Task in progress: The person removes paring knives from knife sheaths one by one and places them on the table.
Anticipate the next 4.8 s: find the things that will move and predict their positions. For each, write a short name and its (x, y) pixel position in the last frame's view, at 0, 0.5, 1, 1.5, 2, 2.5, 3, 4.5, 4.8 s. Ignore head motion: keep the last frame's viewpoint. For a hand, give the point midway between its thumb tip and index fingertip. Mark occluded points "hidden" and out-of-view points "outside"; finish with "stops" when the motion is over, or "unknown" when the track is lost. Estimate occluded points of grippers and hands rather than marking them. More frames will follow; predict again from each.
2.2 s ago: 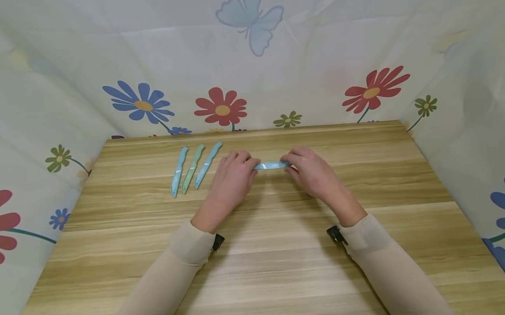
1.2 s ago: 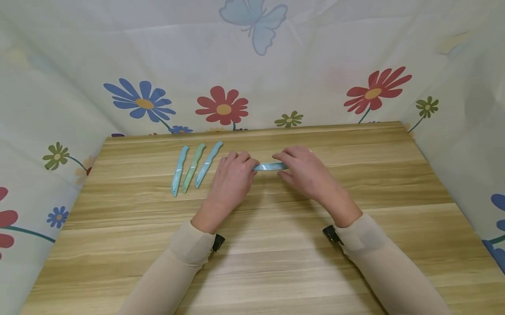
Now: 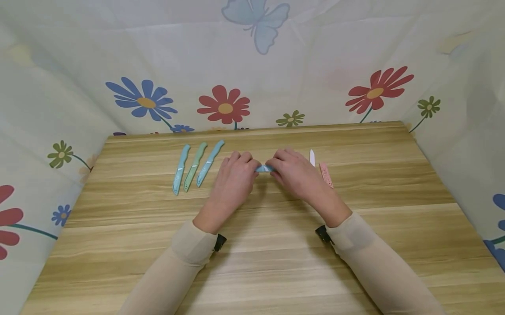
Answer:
light blue paring knife with white blade: (260, 169) (260, 169) (259, 169) (258, 168) (257, 167) (255, 167) (254, 166) (249, 164) (247, 163)
light blue knife sheath: (271, 169) (271, 169) (272, 168) (274, 167) (275, 167) (276, 166) (277, 165) (283, 163) (285, 161)
left hand: (253, 170) (253, 171) (252, 170) (251, 169) (250, 169) (248, 169) (247, 168) (242, 165) (240, 164)
right hand: (265, 169) (266, 169) (266, 169) (268, 168) (268, 168) (269, 167) (270, 166) (275, 164) (278, 161)

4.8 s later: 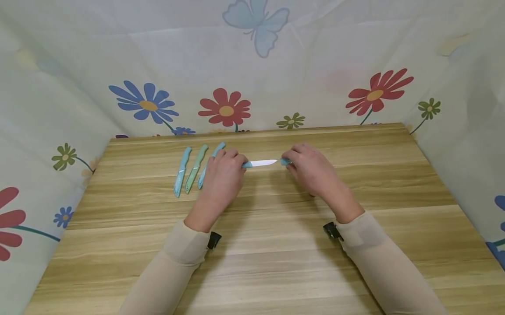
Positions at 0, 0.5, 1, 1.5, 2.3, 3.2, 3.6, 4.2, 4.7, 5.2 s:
light blue paring knife with white blade: (248, 164) (247, 163) (257, 159) (272, 168) (299, 168) (303, 162) (301, 161) (300, 166) (294, 173) (294, 173)
light blue knife sheath: (286, 162) (296, 156) (304, 156) (309, 172) (304, 182) stops
left hand: (241, 166) (241, 163) (249, 162) (261, 168) (281, 167) (287, 168) (287, 169) (286, 171) (279, 169) (264, 166)
right hand: (278, 163) (288, 158) (294, 156) (295, 160) (294, 166) (297, 172) (298, 172) (296, 171) (291, 166) (281, 166)

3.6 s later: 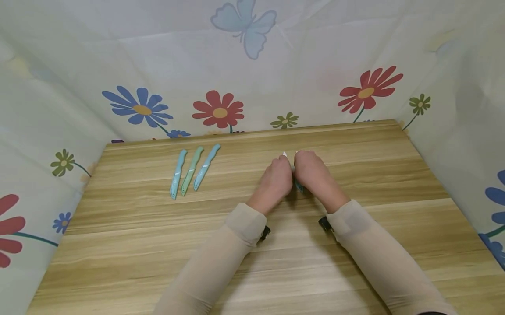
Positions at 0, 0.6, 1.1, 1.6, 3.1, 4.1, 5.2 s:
light blue paring knife with white blade: (286, 159) (286, 164) (280, 172) stops
light blue paring knife with white blade: (208, 162) (208, 162) (208, 162) (208, 162) (217, 146) hidden (223, 167)
light blue knife sheath: (200, 179) (200, 179) (200, 179) (200, 179) hidden (214, 183) (229, 177)
left hand: (281, 168) (280, 170) (273, 168) (259, 165) (211, 149) stops
right hand: (292, 171) (291, 170) (285, 165) (275, 165) (256, 180) (240, 178) (231, 186)

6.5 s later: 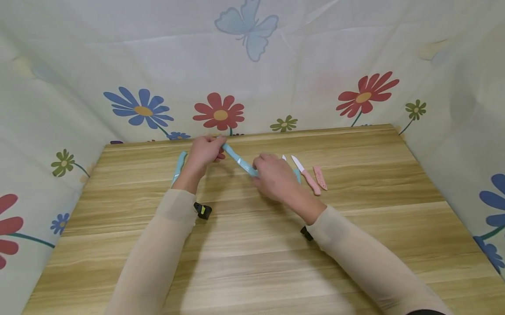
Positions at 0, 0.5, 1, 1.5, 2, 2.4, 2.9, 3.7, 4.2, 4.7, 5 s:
light blue paring knife with white blade: (235, 157) (241, 161) (245, 163) (251, 166) (254, 166) (255, 165) (255, 165) (252, 167) (252, 168) stops
light blue knife sheath: (249, 169) (257, 168) (263, 167) (268, 166) (270, 165) (271, 165) (271, 164) (268, 166) (268, 167) stops
left hand: (221, 144) (223, 149) (225, 157) (228, 162) (230, 163) (228, 161) (228, 153) (244, 168) stops
right hand: (249, 174) (259, 171) (264, 169) (268, 166) (270, 166) (270, 166) (270, 165) (268, 167) (267, 168) (264, 168) (260, 172)

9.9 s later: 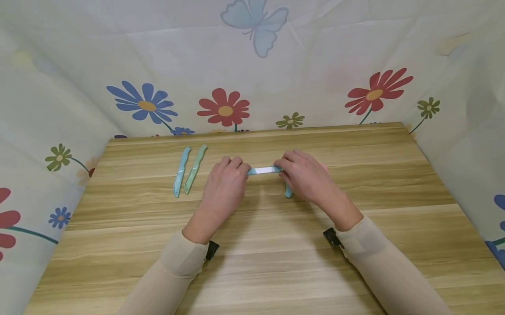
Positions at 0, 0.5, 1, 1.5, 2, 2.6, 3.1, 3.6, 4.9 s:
light blue paring knife with white blade: (252, 171) (251, 171) (251, 172) (248, 172) (245, 170) (247, 162) (254, 163) (262, 171) (267, 168)
light blue knife sheath: (278, 169) (279, 169) (279, 169) (282, 167) (287, 164) (295, 156) (285, 160) (279, 180) (278, 187)
left hand: (242, 172) (241, 171) (240, 171) (238, 171) (235, 170) (237, 165) (247, 167) (255, 171) (260, 174)
right hand: (271, 170) (272, 170) (272, 170) (275, 168) (282, 165) (285, 158) (276, 158) (270, 167) (272, 172)

